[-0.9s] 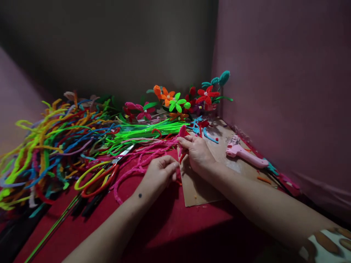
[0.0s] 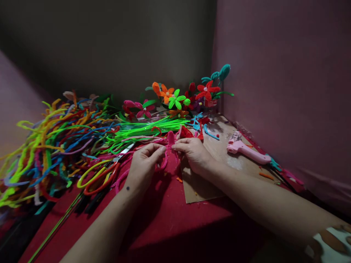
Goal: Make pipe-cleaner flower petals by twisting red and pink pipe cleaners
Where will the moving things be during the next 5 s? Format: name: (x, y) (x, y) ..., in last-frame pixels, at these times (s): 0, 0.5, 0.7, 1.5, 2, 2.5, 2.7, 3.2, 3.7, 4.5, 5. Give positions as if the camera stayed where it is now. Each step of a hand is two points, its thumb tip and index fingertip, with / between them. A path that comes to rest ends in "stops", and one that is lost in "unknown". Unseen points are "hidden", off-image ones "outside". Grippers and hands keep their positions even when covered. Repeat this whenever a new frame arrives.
pink pipe-cleaner petal piece: (170, 148) (167, 152) (167, 153) (167, 154) (164, 158) (164, 158) (168, 152) stops
left hand: (167, 147)/(167, 151) (169, 150)/(166, 148) (171, 152)/(170, 147) (169, 151)/(168, 154) (166, 149)/(167, 150) (163, 145)/(163, 148) (165, 146)/(165, 149) (171, 154)/(165, 162) (170, 152)/(169, 157) (166, 151)/(167, 154) (170, 157)/(170, 159)
right hand: (172, 148)/(175, 151) (171, 156)/(174, 158) (171, 157)/(176, 158) (171, 159)/(175, 163) (167, 162)/(173, 165) (167, 161)/(173, 163) (169, 152)/(175, 156) (174, 151)/(176, 154) (170, 149)/(177, 155) (172, 149)/(175, 152) (172, 151)/(176, 156)

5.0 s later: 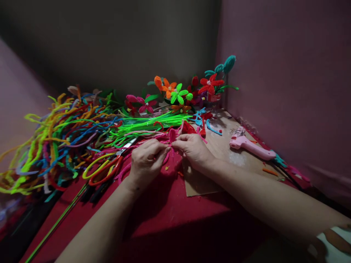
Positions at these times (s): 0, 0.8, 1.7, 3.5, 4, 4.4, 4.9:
pink pipe-cleaner petal piece: (171, 144) (171, 144) (170, 144) (177, 138) (176, 139) (172, 143) (171, 148)
scissors with red and yellow handles: (113, 159) (113, 159) (113, 159) (94, 172) (113, 169) (130, 166) (153, 163)
left hand: (171, 150)/(171, 152) (168, 144)/(167, 148) (169, 144)/(168, 148) (87, 172)/(91, 168) unknown
right hand: (173, 145)/(177, 150) (173, 141)/(175, 145) (172, 143)/(175, 146) (175, 141)/(179, 142) (175, 141)/(179, 142) (174, 143)/(179, 143) (174, 151)/(176, 148)

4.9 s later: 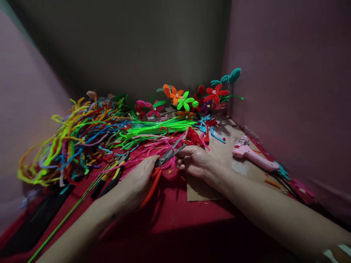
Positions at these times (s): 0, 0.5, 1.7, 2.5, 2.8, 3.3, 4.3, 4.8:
pink pipe-cleaner petal piece: (175, 152) (174, 153) (205, 131) (202, 139) stops
scissors with red and yellow handles: (158, 166) (159, 166) (122, 150) (110, 151) (113, 154) stops
long pink pipe cleaner: hidden hidden hidden hidden (158, 152) (159, 144) (142, 148) (141, 143)
left hand: (155, 174)/(164, 157) (155, 169)/(164, 164) (130, 152)/(127, 155) (116, 151)/(117, 143) (124, 147)/(125, 143) (153, 167)/(152, 164) (115, 125)/(108, 124) (109, 134)/(103, 133)
right hand: (178, 155)/(180, 153) (177, 154)/(181, 151) (203, 133)/(204, 131) (165, 166)/(161, 169) (165, 159)/(163, 162) (168, 145)/(165, 150) (160, 161)/(161, 167) (169, 142)/(164, 140)

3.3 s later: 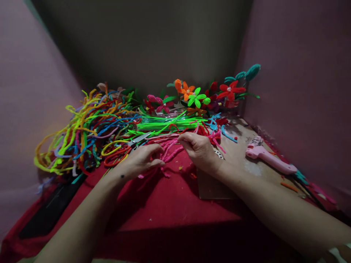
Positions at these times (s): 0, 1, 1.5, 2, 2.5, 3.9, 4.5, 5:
long pink pipe cleaner: (173, 140) (155, 143) (153, 137) (160, 136) (206, 192) (169, 175) (160, 134) (173, 137)
left hand: (164, 162)/(163, 159) (128, 118)/(123, 117) (121, 127)/(116, 125) (130, 127)/(127, 125) (164, 134)/(166, 134) (181, 143)/(179, 136) (182, 144)/(183, 132) (147, 129)/(149, 125)
right hand: (181, 141)/(178, 146) (173, 156)/(175, 163) (185, 137)/(179, 136) (190, 129)/(185, 126) (186, 134)/(186, 135) (187, 134)/(187, 130) (196, 126)/(200, 126) (210, 109)/(214, 116)

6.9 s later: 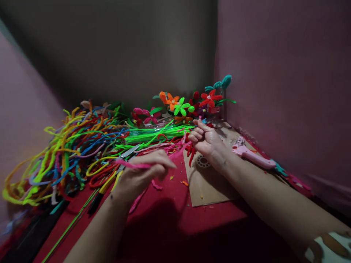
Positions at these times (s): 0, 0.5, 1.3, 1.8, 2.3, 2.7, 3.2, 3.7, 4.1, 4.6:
long pink pipe cleaner: (165, 160) (160, 155) (159, 150) (154, 166) (159, 152) (159, 141) (155, 145) (151, 142) (151, 143) (154, 145)
left hand: (167, 167)/(175, 166) (131, 136)/(138, 134) (135, 134)/(144, 142) (135, 132)/(142, 139) (131, 114)/(144, 122) (172, 147)/(175, 146) (167, 147)/(169, 147) (165, 147)/(165, 148) (161, 145)/(162, 145) (163, 146)/(159, 160)
right hand: (197, 119)/(197, 122) (185, 127)/(184, 130) (162, 153)/(163, 161) (157, 167)/(161, 176) (161, 159)/(167, 170) (165, 153)/(171, 161) (168, 156)/(165, 158) (163, 160)/(166, 161) (166, 152)/(165, 160) (166, 159)/(173, 170)

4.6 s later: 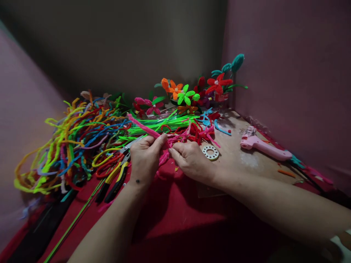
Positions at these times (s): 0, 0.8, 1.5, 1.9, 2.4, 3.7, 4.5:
long pink pipe cleaner: (156, 135) (157, 137) (163, 139) (163, 139) (163, 137) (178, 133) (177, 137)
left hand: (167, 136)/(163, 151) (165, 136)/(160, 147) (171, 141)/(163, 153) (172, 142)/(165, 151) (171, 139)/(164, 147) (183, 149)/(179, 154) (179, 150)/(176, 147)
right hand: (170, 149)/(177, 161) (171, 147)/(171, 155) (170, 156)/(174, 163) (169, 154)/(173, 156) (167, 156)/(172, 156) (176, 136)/(176, 136) (175, 142)/(177, 140)

